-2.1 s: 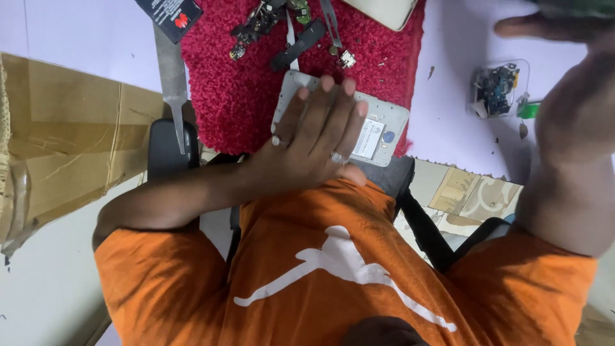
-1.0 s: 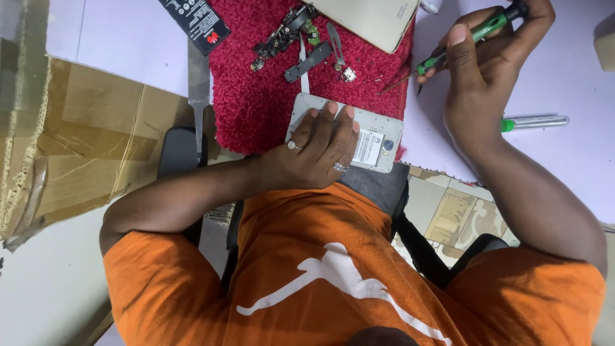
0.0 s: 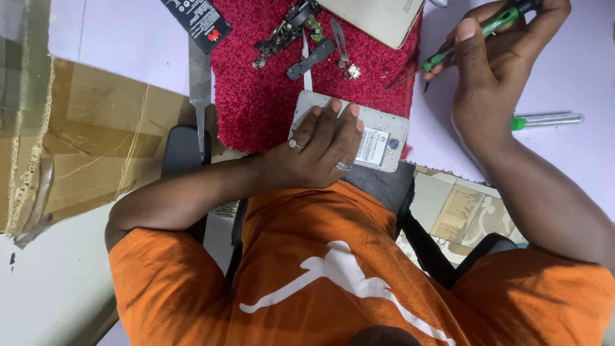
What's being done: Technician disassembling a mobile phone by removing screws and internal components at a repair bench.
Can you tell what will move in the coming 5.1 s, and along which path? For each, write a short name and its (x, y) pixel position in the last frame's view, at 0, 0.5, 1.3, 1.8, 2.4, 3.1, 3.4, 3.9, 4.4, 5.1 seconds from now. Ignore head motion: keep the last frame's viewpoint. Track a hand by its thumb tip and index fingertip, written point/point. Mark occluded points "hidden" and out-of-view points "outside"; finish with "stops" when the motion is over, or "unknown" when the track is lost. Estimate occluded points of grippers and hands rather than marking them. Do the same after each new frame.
green and black screwdriver: (475, 37) (477, 54) (452, 59) (452, 59) (416, 122) (387, 95) (394, 93) (398, 67) (409, 103) (399, 99)
left hand: (354, 141)/(359, 124) (360, 123)/(356, 122) (356, 129)/(358, 119) (354, 131)/(360, 120) (353, 139)/(357, 122) (352, 136)/(357, 125) (352, 142)/(359, 124) (352, 136)/(356, 124) stops
right hand: (466, 18)/outside (463, 46)/(527, 3) (437, 55)/(497, 7) (437, 58)/(499, 8) (394, 132)/(456, 114) (373, 110)/(387, 63) (381, 117)/(400, 69) (395, 94)/(413, 19) (375, 131)/(424, 42) (382, 127)/(364, 101)

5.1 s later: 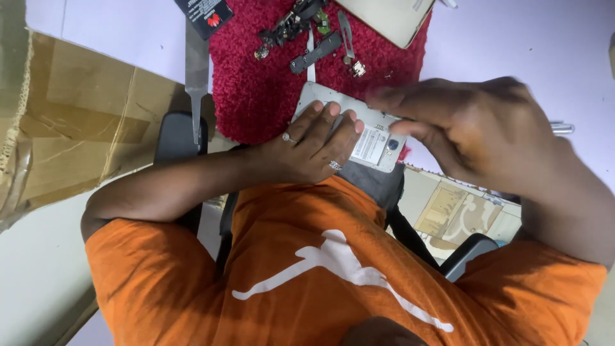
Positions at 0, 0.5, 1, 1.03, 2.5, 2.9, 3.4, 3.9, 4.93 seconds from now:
green and black screwdriver: (413, 102) (406, 99) (428, 75) (430, 75) (431, 80) (423, 93) (426, 85) (430, 77) (437, 65)
left hand: (357, 129)/(360, 121) (361, 127)/(358, 123) (354, 134)/(360, 122) (356, 133)/(359, 121) (358, 125)/(358, 118) (358, 126)/(357, 118) (356, 156)/(362, 121) (356, 155)/(360, 123) (353, 141)/(360, 122)
right hand: (390, 128)/(374, 100) (386, 108)/(377, 69) (376, 102)/(439, 31) (384, 102)/(435, 32) (379, 107)/(444, 46) (379, 112)/(389, 93) (390, 104)/(439, 59) (379, 93)/(460, 36) (398, 79)/(455, 6)

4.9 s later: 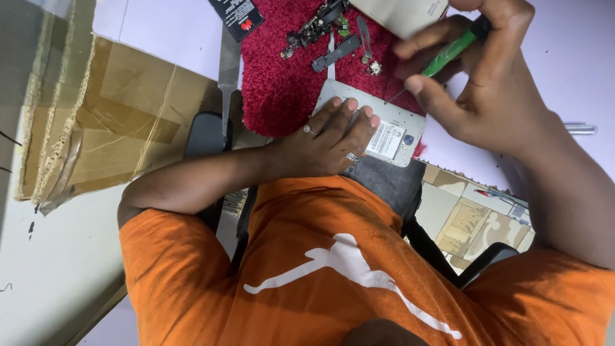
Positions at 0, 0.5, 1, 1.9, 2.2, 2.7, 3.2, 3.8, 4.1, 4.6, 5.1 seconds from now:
white smartphone with back cover removed: (368, 123) (366, 123) (368, 123) (369, 124) (368, 124) (370, 126) (370, 124) (363, 118) (362, 116) stops
green and black screwdriver: (446, 56) (457, 31) (454, 36) (449, 43) (497, 50) (540, 70) (508, 79) (495, 96) (487, 107) (473, 102) (430, 153)
left hand: (368, 137)/(375, 118) (377, 161)/(375, 120) (370, 153)/(374, 120) (370, 147)/(375, 121) (375, 173)/(376, 121) (379, 168)/(380, 129) (377, 148)/(380, 143) (374, 145)/(373, 140) (330, 134)/(383, 138) (381, 142)/(371, 141) (376, 146)/(381, 136)
right hand: (410, 72)/(460, 1) outside/(451, 26) unknown

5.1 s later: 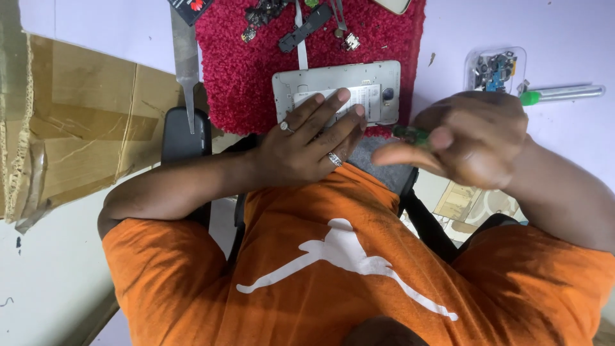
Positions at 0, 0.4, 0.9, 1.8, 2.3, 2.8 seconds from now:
white smartphone with back cover removed: (336, 97) (336, 98) (337, 99) (334, 100) (324, 108) (323, 107)
green and black screwdriver: (417, 136) (416, 128) (422, 127) (426, 125) (492, 45) hidden
left hand: (359, 130)/(363, 119) (360, 122)/(361, 120) (359, 132)/(364, 121) (356, 128)/(362, 122) (363, 157)/(339, 138) (311, 91)/(301, 76)
right hand: (388, 155)/(436, 134) (399, 150)/(431, 129) (387, 151)/(438, 113) (383, 132)/(445, 108) (529, 19)/(571, 18) unknown

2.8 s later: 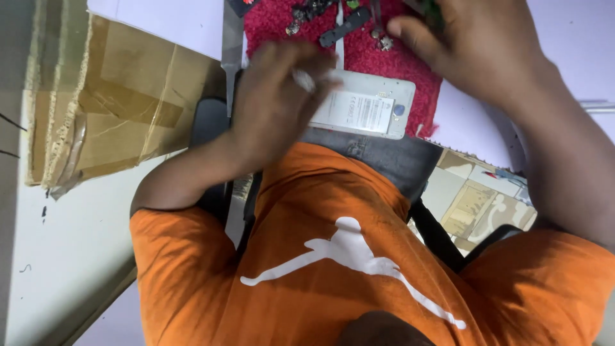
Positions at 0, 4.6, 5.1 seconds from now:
green and black screwdriver: hidden (474, 12) (451, 13)
clump of small metal phone parts: (313, 10) (402, 21) (397, 21)

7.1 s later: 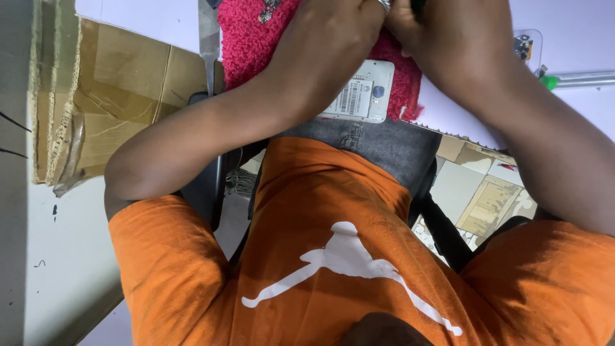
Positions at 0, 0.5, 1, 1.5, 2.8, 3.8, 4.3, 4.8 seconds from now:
green and black screwdriver: (418, 6) (381, 49) (364, 84) (353, 85) outside (393, 41) (401, 46) (383, 52)
clump of small metal phone parts: hidden (359, 18) (371, 3) stops
left hand: (357, 16)/(361, 33) (294, 53)/(322, 37) (329, 129)/(309, 89) (313, 103)/(309, 99) (320, 101)/(313, 99) stops
right hand: outside/(420, 34) (358, 62)/(350, 58) (340, 94)/(336, 80) (335, 94)/(329, 80) outside (357, 84)/outside (357, 66)/outside (347, 79)/(418, 10)

